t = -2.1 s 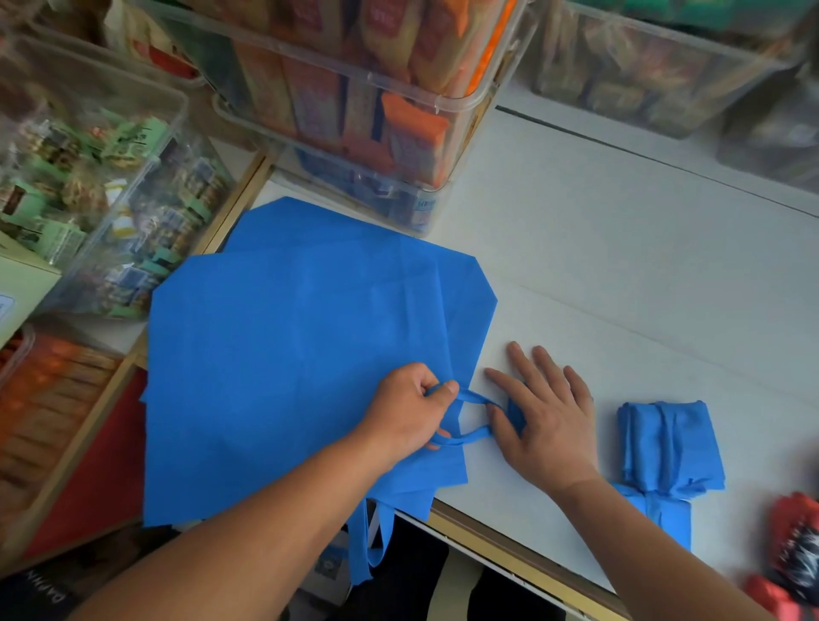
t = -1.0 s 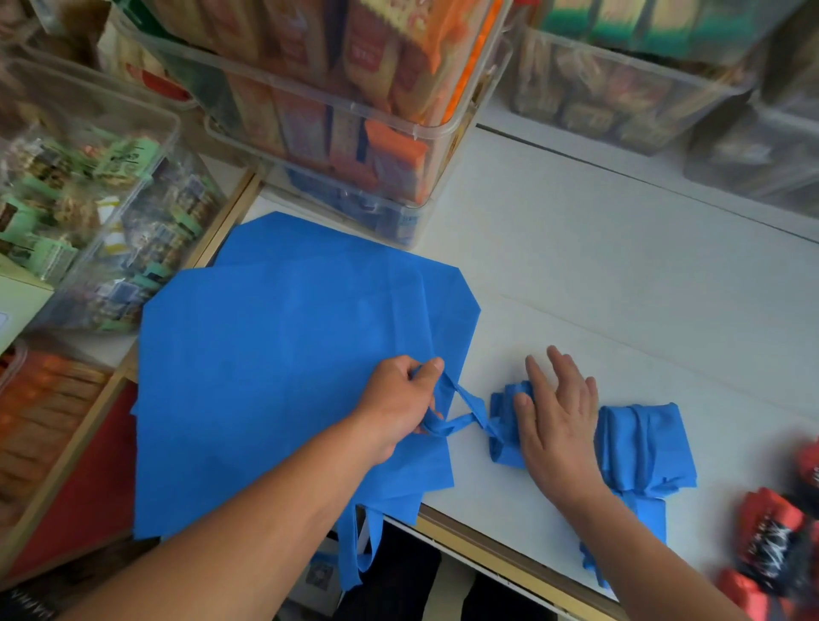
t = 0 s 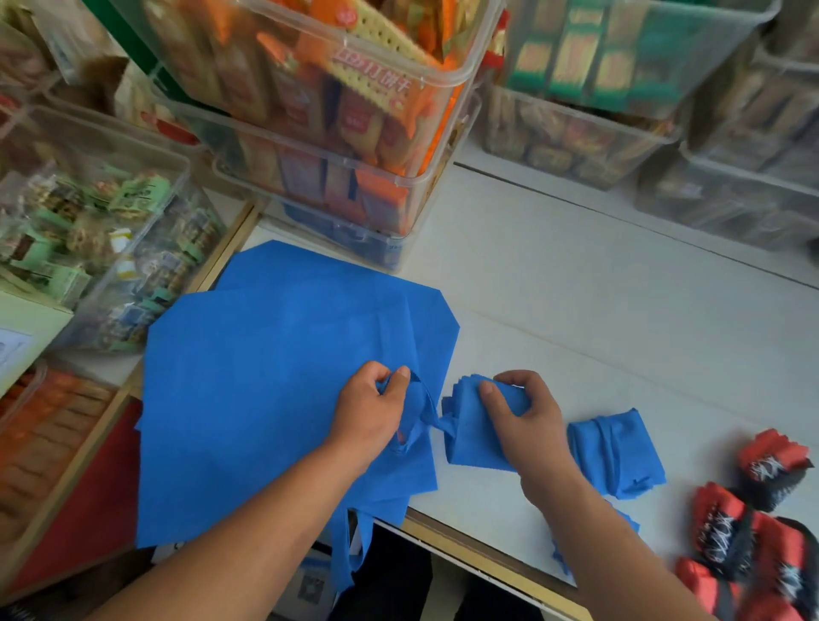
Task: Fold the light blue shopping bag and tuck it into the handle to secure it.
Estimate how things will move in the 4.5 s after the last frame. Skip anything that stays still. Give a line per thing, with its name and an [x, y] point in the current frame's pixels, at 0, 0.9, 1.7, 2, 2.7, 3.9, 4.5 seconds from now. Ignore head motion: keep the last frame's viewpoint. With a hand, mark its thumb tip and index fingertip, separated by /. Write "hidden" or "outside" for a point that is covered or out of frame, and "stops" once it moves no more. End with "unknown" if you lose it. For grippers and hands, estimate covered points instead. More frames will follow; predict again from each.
light blue bag folded into a bundle: [488, 424] [728, 532] [659, 505] [706, 465] [693, 462] [743, 515] [743, 518]
left hand: [404, 367]/[391, 392] [793, 532]/[779, 549] [777, 473]/[754, 510] [736, 458]/[722, 400] [716, 507]/[745, 513] outside/[774, 499] [758, 486]/[762, 511]
right hand: [487, 383]/[496, 381] outside [720, 581]/[768, 541] [763, 514]/outside [765, 507]/outside outside [807, 580]/outside

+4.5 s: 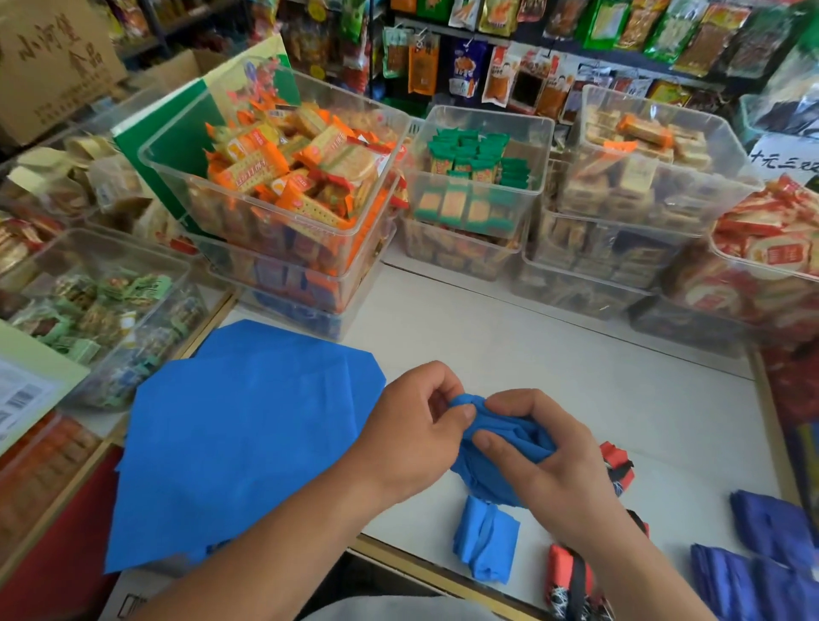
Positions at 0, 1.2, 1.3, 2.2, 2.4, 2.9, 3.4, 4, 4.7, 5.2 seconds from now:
light blue bag folded into a bundle: [502, 448] [477, 449] [471, 453] [426, 517] [418, 513] stops
light blue shopping bag: [237, 451] [237, 451] [237, 451] [237, 451] [237, 451] [244, 441] [247, 430] [300, 382] [492, 374] [451, 364]
left hand: [466, 405]/[460, 411] [464, 423]/[457, 392] [466, 431]/[463, 400] [414, 498]/[405, 483] [386, 492]/[384, 481] [324, 526]/[306, 497] [290, 482]/[287, 498] [328, 307]/[343, 312] [465, 289]/[454, 279] [428, 397]/[411, 392]
right hand: [478, 438]/[487, 418] [490, 420]/[493, 405] [484, 425]/[484, 407] [473, 493]/[465, 492] [474, 489]/[471, 485] [461, 464]/[482, 442] [364, 486]/[356, 452] [406, 509]/[397, 359] [574, 307]/[574, 316] [508, 385]/[510, 376]

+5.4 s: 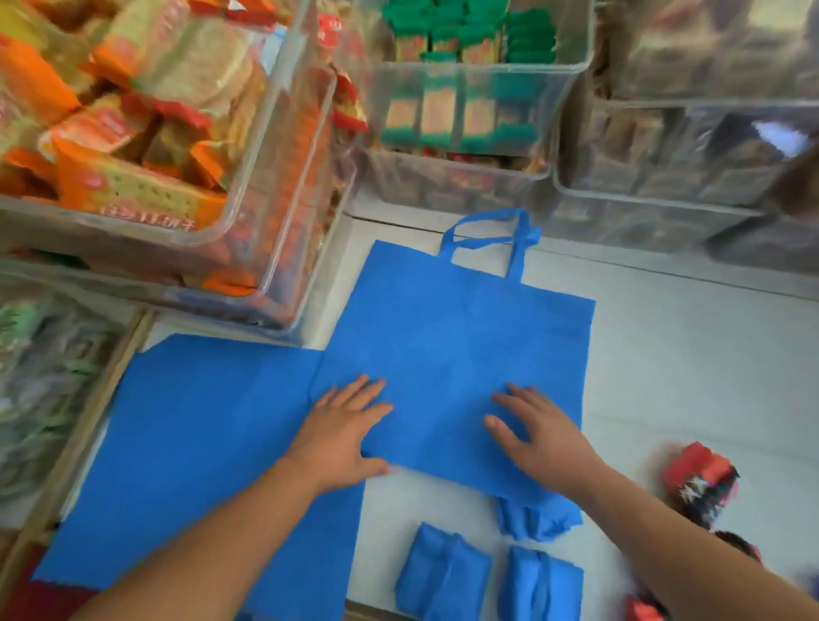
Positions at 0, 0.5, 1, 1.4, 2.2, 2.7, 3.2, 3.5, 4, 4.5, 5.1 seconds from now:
light blue shopping bag: [458, 369] [448, 357] [472, 327] [472, 347] [495, 354] [495, 359] [474, 328] [473, 328] [461, 326] [457, 329] [465, 341]
left hand: [390, 477]/[389, 414] [382, 372]/[371, 372] [444, 345]/[442, 303] [437, 354]/[418, 337] [394, 315]/[372, 273] [411, 335]/[411, 301] [428, 327]/[397, 289] [432, 333]/[433, 302] [400, 295]/[379, 279] [370, 292]/[369, 293] [383, 292]/[379, 277]
right hand: [485, 419]/[492, 401] [553, 441]/[557, 421] [571, 324]/[583, 336] [554, 340]/[558, 310] [411, 329]/[417, 303] [418, 329]/[414, 301] [511, 330]/[523, 301] [508, 331]/[520, 299] [507, 312]/[508, 288] [506, 316]/[522, 283] [571, 313]/[567, 313]

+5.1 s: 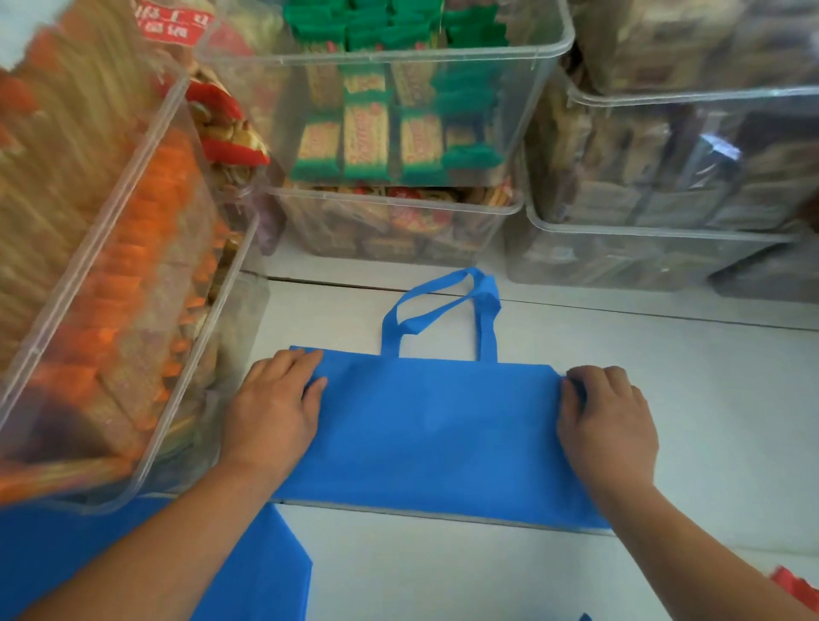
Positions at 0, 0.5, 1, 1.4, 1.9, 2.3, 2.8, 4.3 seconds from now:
light blue shopping bag: [438, 438] [441, 448] [446, 414] [446, 420] [450, 424] [448, 423] [444, 424] [453, 381]
left hand: [316, 379]/[311, 356] [338, 388]/[312, 352] [381, 382]/[322, 343] [402, 420]/[389, 366] [389, 496]/[402, 426] [331, 494]/[313, 488] [317, 488]/[309, 480] [342, 350]/[341, 347]
right hand: [574, 384]/[567, 383] [570, 435]/[549, 393] [515, 385]/[525, 341] [487, 405]/[524, 352] [502, 451]/[509, 382] [494, 460]/[499, 442] [529, 506]/[508, 447] [571, 363]/[557, 350]

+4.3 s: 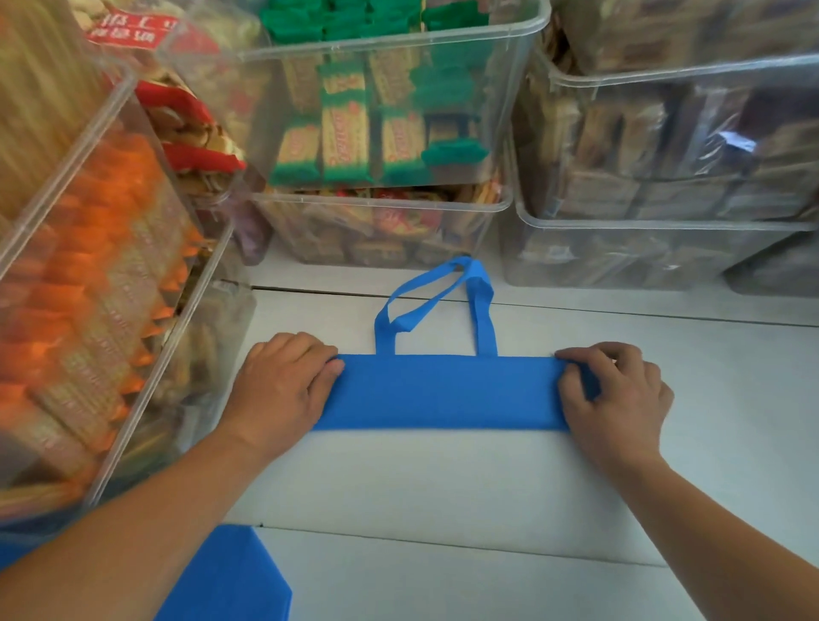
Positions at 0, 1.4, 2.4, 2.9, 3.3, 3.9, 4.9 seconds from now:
light blue shopping bag: [445, 392] [379, 531] [388, 473] [392, 455] [388, 461] [385, 466] [395, 451]
left hand: [328, 361]/[328, 358] outside/[308, 586] [378, 418]/[363, 438] [387, 446]/[377, 410] [412, 516]/[398, 446] [385, 567]/[397, 516] [386, 421]/[393, 392]
right hand: [573, 370]/[557, 356] [363, 447]/[393, 411] [399, 437]/[422, 384] [397, 384]/[409, 378] [390, 383]/[405, 374] [386, 390]/[403, 379] [418, 411]/[402, 394]

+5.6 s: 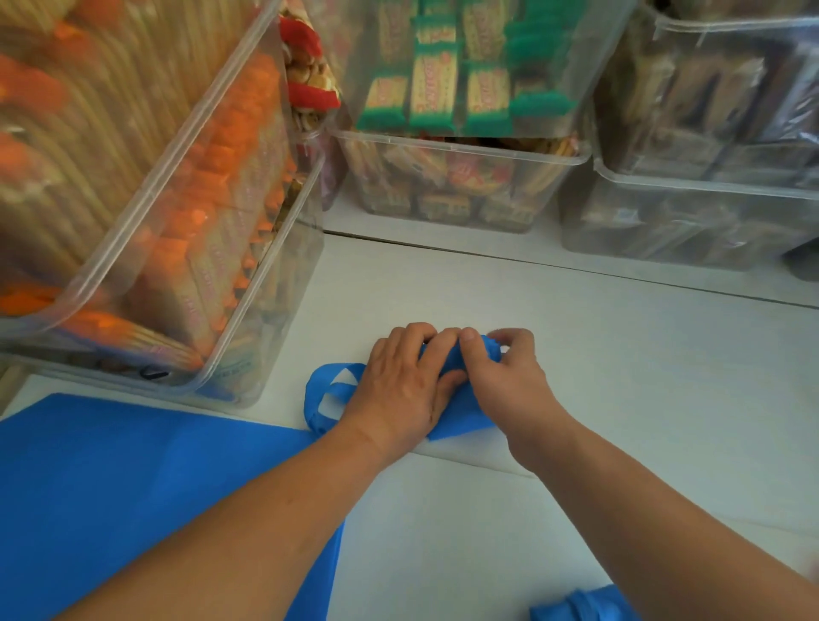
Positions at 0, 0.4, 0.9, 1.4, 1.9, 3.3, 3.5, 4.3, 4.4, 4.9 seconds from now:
light blue shopping bag: [462, 392] [535, 409] hidden hidden hidden hidden hidden [411, 583] stops
left hand: [462, 361]/[451, 334] [520, 344]/[520, 287] unknown
right hand: [470, 327]/[484, 335] [582, 314]/[547, 310] unknown

